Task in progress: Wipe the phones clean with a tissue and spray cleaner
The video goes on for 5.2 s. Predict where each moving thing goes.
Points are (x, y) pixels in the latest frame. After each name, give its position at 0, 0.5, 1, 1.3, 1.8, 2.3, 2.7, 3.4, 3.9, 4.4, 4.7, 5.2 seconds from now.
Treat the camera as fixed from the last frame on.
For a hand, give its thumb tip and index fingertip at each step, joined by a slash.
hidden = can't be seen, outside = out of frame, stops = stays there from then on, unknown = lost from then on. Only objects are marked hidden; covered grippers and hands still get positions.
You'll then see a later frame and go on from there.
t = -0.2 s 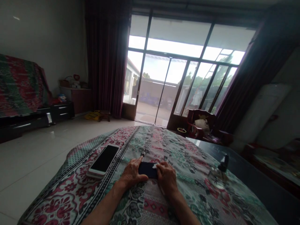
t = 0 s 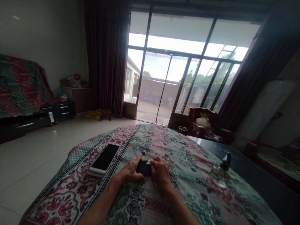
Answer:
dark blue smartphone: (147, 168) (147, 168) (148, 169) (146, 169) (149, 169) (148, 169) (151, 168) (154, 168) (157, 168) (154, 169) (152, 169) (158, 169)
white tissue: (149, 162) (149, 171) (159, 166) (149, 164) (142, 169) (151, 165) (139, 165) (160, 175) (145, 166) (162, 173) (158, 166) (146, 167)
left hand: (142, 177)/(143, 156) (140, 177)/(143, 154) (132, 176)/(136, 159) (132, 177)/(137, 160) (133, 176)/(137, 160) (136, 175)/(139, 159) (135, 173)/(138, 159) (142, 172)/(145, 157) (142, 172)/(145, 159) (142, 172)/(144, 158) (142, 173)/(144, 159) (139, 172)/(144, 159)
right hand: (152, 164)/(148, 164) (153, 172)/(148, 171) (162, 169)/(159, 166) (152, 167)/(149, 166) (146, 173)/(141, 170) (155, 170)/(151, 167) (142, 169)/(140, 167) (164, 168)/(160, 165) (148, 170)/(145, 167) (167, 167)/(165, 165) (159, 168)/(158, 162) (149, 173)/(146, 166)

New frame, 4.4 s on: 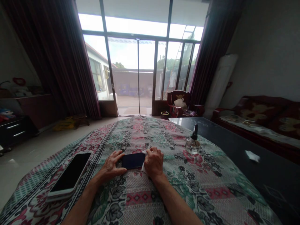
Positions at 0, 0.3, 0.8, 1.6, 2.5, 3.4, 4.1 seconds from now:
white tissue: (144, 162) (139, 157) (125, 163) (133, 167) (134, 161) (149, 159) (133, 161)
right hand: (148, 155)/(145, 154) (140, 159)/(138, 154) (129, 168)/(125, 163) (137, 173)/(133, 166) (137, 167)/(133, 159) (155, 161)/(149, 159) (137, 167)/(132, 159)

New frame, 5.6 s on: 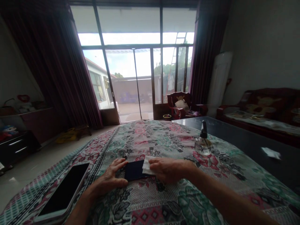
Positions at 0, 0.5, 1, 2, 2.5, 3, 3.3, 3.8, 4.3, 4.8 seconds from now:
white tissue: hidden (137, 167) (134, 168) (131, 169) (146, 164) (139, 168) (130, 170) (137, 170) (137, 177) (158, 168)
left hand: (126, 182)/(127, 162) (125, 183)/(127, 162) (126, 183)/(127, 162) (125, 183)/(128, 163) (126, 183)/(128, 163) (126, 184)/(127, 162) (126, 184)/(128, 162) (126, 184)/(128, 162) (124, 183)/(126, 161) (154, 177)/(158, 164)

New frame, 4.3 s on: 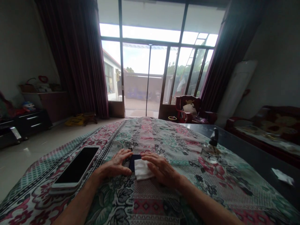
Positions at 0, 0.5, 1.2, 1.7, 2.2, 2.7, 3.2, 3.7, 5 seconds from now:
dark blue smartphone: (141, 162) (144, 163) (150, 163) (152, 165) (149, 163) (148, 163) (148, 163) (145, 161) (150, 163)
white tissue: (143, 169) (163, 165) (143, 158) (146, 160) (148, 160) (150, 159) (151, 161) (153, 165) (151, 170)
left hand: (128, 172)/(132, 153) (158, 172)/(163, 161) (138, 159)/(144, 156) (141, 165)/(152, 161) (153, 162)/(161, 161) (158, 162)/(164, 162) (159, 165)/(166, 166) (160, 173)/(168, 177) (149, 174)/(156, 179)
right hand: (150, 163)/(142, 159) (166, 150)/(160, 150) (161, 179)/(160, 154) (161, 177)/(160, 156) (162, 177)/(160, 153) (165, 178)/(161, 153) (166, 178)/(162, 153) (171, 180)/(161, 153) (162, 180)/(159, 155)

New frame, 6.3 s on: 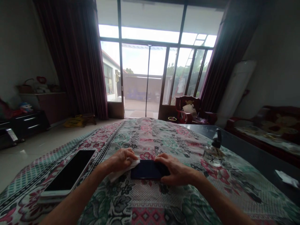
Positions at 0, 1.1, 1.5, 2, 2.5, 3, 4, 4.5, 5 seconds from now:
dark blue smartphone: (149, 170) (158, 160) (159, 161) (157, 161) (157, 161) (157, 164) (160, 161) (160, 161) (158, 163)
white tissue: (125, 169) (126, 159) (132, 164) (134, 170) (134, 171) (133, 172) (131, 166) (131, 173) (129, 174)
left hand: (129, 161)/(139, 161) (134, 153)/(139, 149) (143, 150)/(144, 150) (144, 155)/(146, 154) (146, 153)/(146, 155) (145, 154)/(145, 156) (144, 149)/(145, 150) (148, 158)/(148, 158) (146, 159)/(144, 160)
right hand: (163, 182)/(153, 162) (168, 175)/(158, 152) (167, 176)/(157, 154) (158, 173)/(154, 151) (156, 176)/(152, 153) (157, 180)/(152, 156) (161, 174)/(154, 154) (160, 177)/(154, 154) (157, 181)/(152, 155)

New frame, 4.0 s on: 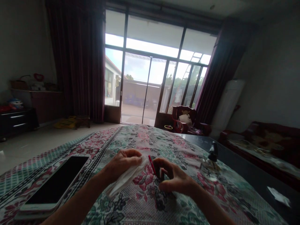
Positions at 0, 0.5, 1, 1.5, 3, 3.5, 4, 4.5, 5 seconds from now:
dark blue smartphone: (157, 173) (157, 173) (155, 175) (156, 175) (157, 177) (159, 178) (156, 177) (146, 185) (150, 181)
white tissue: (127, 177) (127, 186) (124, 187) (124, 189) (133, 190) (135, 191) (132, 182) (128, 173) (135, 178)
left hand: (142, 160)/(142, 160) (146, 169)/(145, 169) (144, 170)/(141, 172) (143, 171)/(142, 172) (147, 164)/(145, 166) (148, 162)/(145, 165) (144, 159)/(141, 161) (136, 152)/(133, 155) (142, 157)/(139, 157)
right hand: (159, 187)/(152, 165) (157, 191)/(151, 164) (154, 195)/(149, 166) (155, 196)/(149, 167) (155, 194)/(149, 168) (157, 192)/(150, 168) (157, 194)/(150, 169) (146, 203)/(143, 172) (151, 173)/(148, 163)

